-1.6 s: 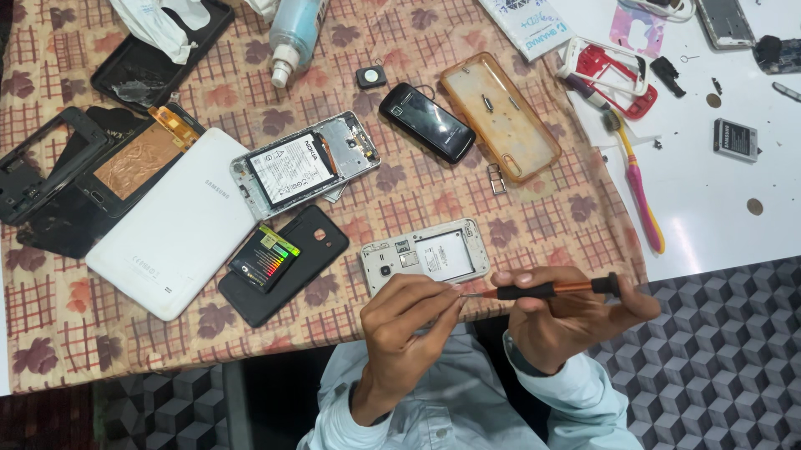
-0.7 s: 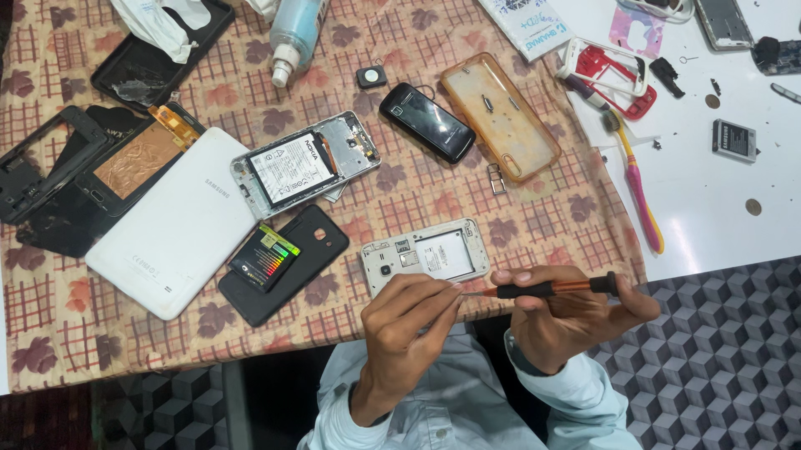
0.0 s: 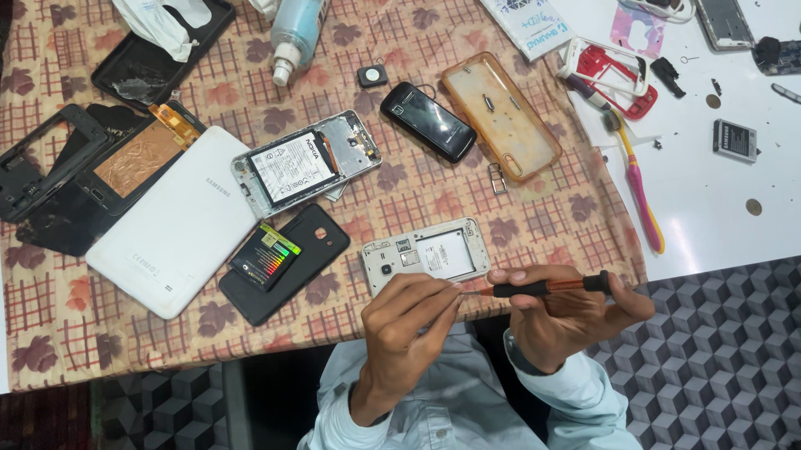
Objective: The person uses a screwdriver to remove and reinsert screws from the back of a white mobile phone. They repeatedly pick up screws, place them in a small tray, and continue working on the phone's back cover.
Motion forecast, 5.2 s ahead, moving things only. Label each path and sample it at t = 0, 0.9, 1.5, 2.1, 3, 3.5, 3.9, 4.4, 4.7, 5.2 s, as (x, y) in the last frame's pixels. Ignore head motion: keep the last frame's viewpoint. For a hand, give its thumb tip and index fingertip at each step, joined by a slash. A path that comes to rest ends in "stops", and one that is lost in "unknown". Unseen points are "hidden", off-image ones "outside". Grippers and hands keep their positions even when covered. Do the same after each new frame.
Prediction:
black and orange precision screwdriver: (539, 288) (563, 267) (544, 261) (524, 278) (515, 275) (517, 275) (514, 272) (519, 277) (510, 273) (524, 272)
left hand: (455, 300)/(454, 286) (440, 312)/(414, 256) (418, 302)/(390, 248) (410, 299)/(388, 248) stops
right hand: (518, 288)/(597, 277) (543, 262)/(619, 262) (532, 260)/(599, 257) (510, 276)/(559, 279) (497, 273)/(538, 268) (488, 273)/(543, 268) (489, 270)/(546, 266) (488, 270)/(554, 275) (492, 273)/(539, 267) (500, 273)/(565, 273)

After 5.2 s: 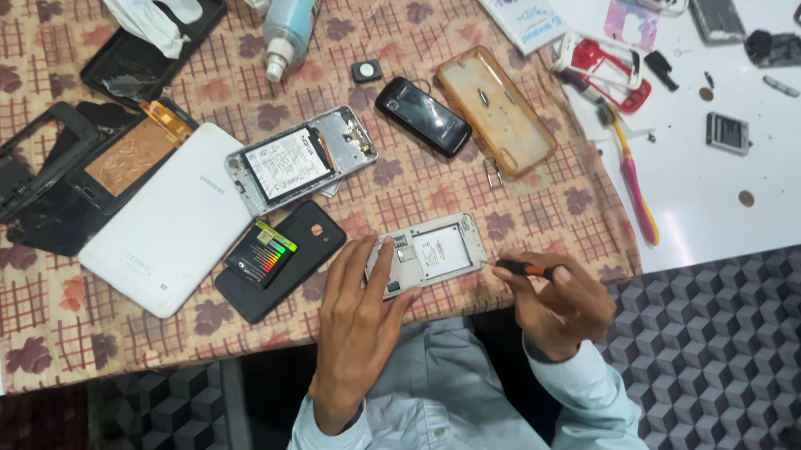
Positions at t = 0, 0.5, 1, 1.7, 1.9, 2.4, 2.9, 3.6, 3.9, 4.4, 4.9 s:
right hand: (498, 268)/(563, 268) (483, 263)/(549, 260) (475, 268)/(545, 272) (488, 270)/(547, 264) (467, 266)/(541, 262) (481, 267)/(549, 261) (495, 271)/(546, 268) (489, 255)/(559, 261) (492, 268)/(556, 269) (481, 261)/(551, 261) (485, 262)/(555, 250)

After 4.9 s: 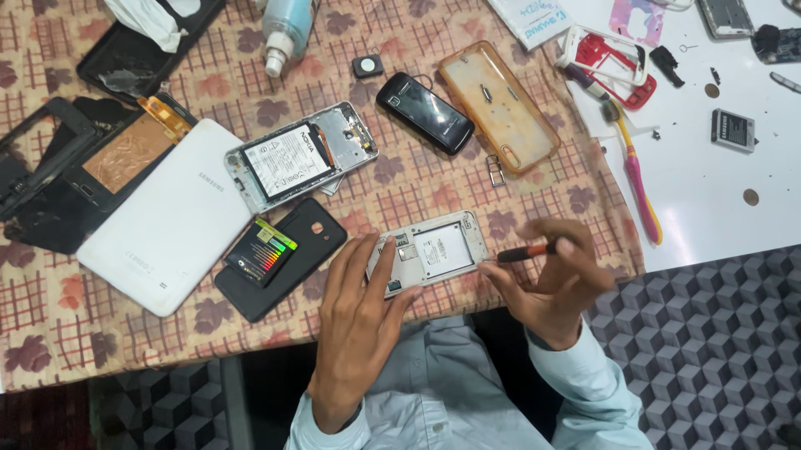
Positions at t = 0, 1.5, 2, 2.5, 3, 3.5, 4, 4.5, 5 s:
black and orange precision screwdriver: (523, 252) (573, 267) (580, 175) (567, 66) (553, 74) (533, 192) (496, 235) (512, 258) (509, 268)
left hand: (409, 291)/(388, 244) (408, 293)/(386, 247) (406, 291)/(385, 244) (405, 289)/(384, 241) (407, 288)/(387, 240) (441, 299)/(419, 258) (445, 307)/(436, 290) (432, 304)/(427, 296) (428, 303)/(427, 295)
right hand: (490, 261)/(563, 250) (551, 261)/(634, 274) (559, 177)/(633, 164) (556, 72)/(611, 27) (543, 76)/(594, 33) (531, 198)/(591, 149) (498, 240)/(549, 185) (505, 264)/(579, 218) (498, 273)/(576, 240)

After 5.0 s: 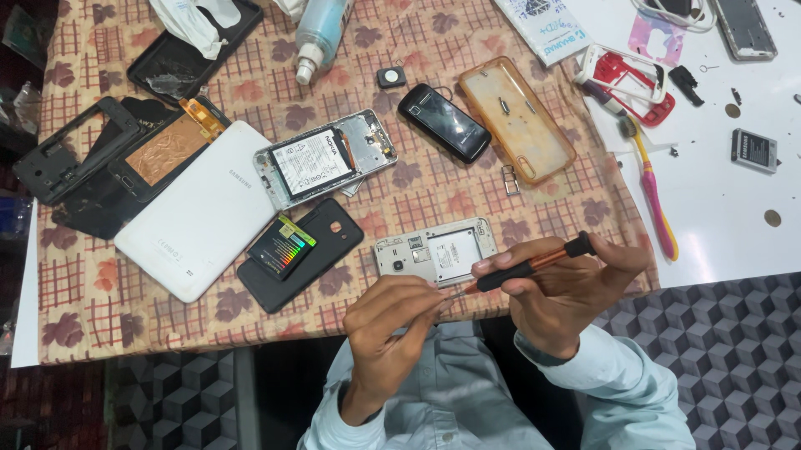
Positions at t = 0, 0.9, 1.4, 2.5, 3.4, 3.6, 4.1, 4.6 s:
black and orange precision screwdriver: (518, 270) (519, 272) (560, 234) (535, 235) (528, 233) stops
left hand: (438, 303)/(438, 294) (446, 306)/(444, 295) (432, 306)/(414, 244) (425, 292)/(403, 241) stops
right hand: (508, 275)/(584, 243) (504, 277)/(580, 246) (544, 239)/(619, 220) (524, 249)/(572, 225) (498, 246)/(557, 202) (512, 250)/(556, 211) (498, 252)/(565, 209) (518, 248)/(568, 213)

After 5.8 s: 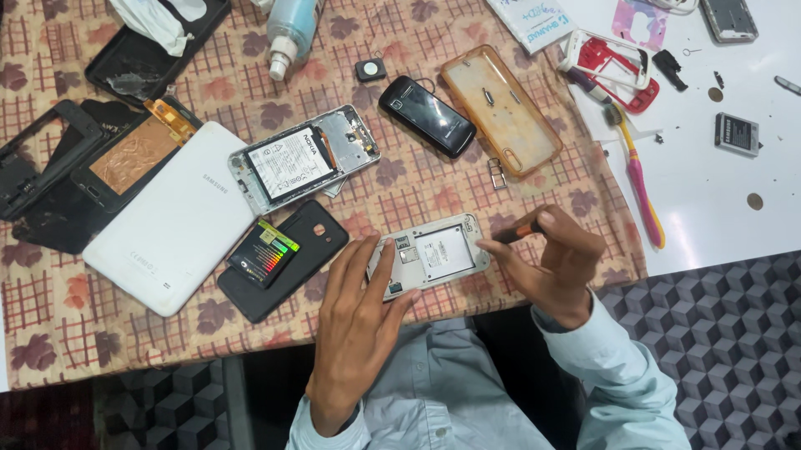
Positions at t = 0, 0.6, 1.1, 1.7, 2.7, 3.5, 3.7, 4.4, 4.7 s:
black and orange precision screwdriver: (516, 233) (521, 230) (525, 237) (606, 165) (545, 67) (505, 233) (497, 237) (503, 242) (517, 242)
left hand: (408, 296)/(388, 244) (409, 295)/(388, 245) (408, 295)/(387, 245) (406, 296)/(385, 244) (405, 295)/(383, 244) (444, 304)/(429, 271) (437, 299)/(426, 273) (427, 294)/(426, 287) (416, 298)/(420, 296)
right hand: (480, 248)/(544, 215) (499, 252)/(556, 221) (489, 247)/(561, 223) (578, 165)/(664, 136) (530, 78)/(580, 26) (490, 244)/(563, 181) (482, 249)/(554, 187) (486, 253)/(561, 195) (502, 254)/(575, 204)

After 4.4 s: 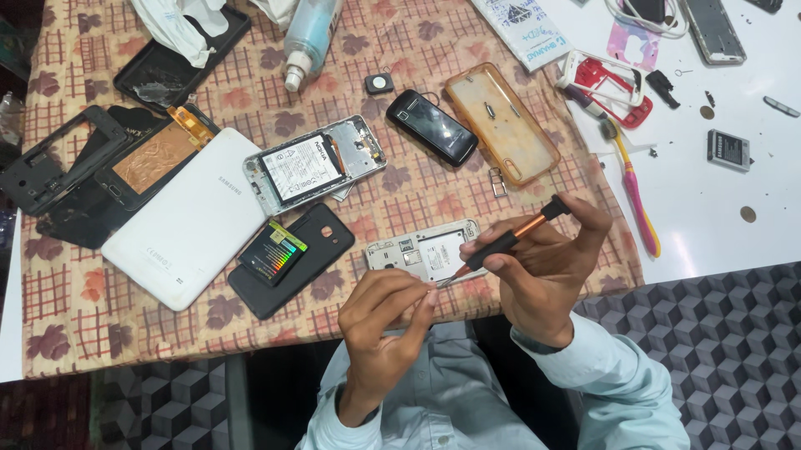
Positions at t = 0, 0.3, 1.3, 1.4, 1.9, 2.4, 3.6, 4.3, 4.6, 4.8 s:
black and orange precision screwdriver: (503, 243) (517, 243) (514, 246) (513, 247) (513, 259) (519, 270) (511, 278) (507, 278) (546, 228) (532, 213)
left hand: (430, 293)/(429, 286) (419, 297)/(423, 294) (423, 299)/(423, 286) (419, 294)/(421, 282) (422, 302)/(429, 290) (432, 314)/(422, 289) (429, 309)/(419, 294) (436, 311)/(426, 294) (421, 305)/(403, 261) (417, 303)/(399, 252)
right hand: (487, 253)/(559, 198) (502, 255)/(573, 207) (496, 256)/(567, 207) (495, 257)/(565, 208) (496, 269)/(572, 217) (500, 277)/(579, 241) (489, 288)/(573, 252) (484, 288)/(566, 250) (524, 234)/(606, 207) (517, 219)/(581, 189)

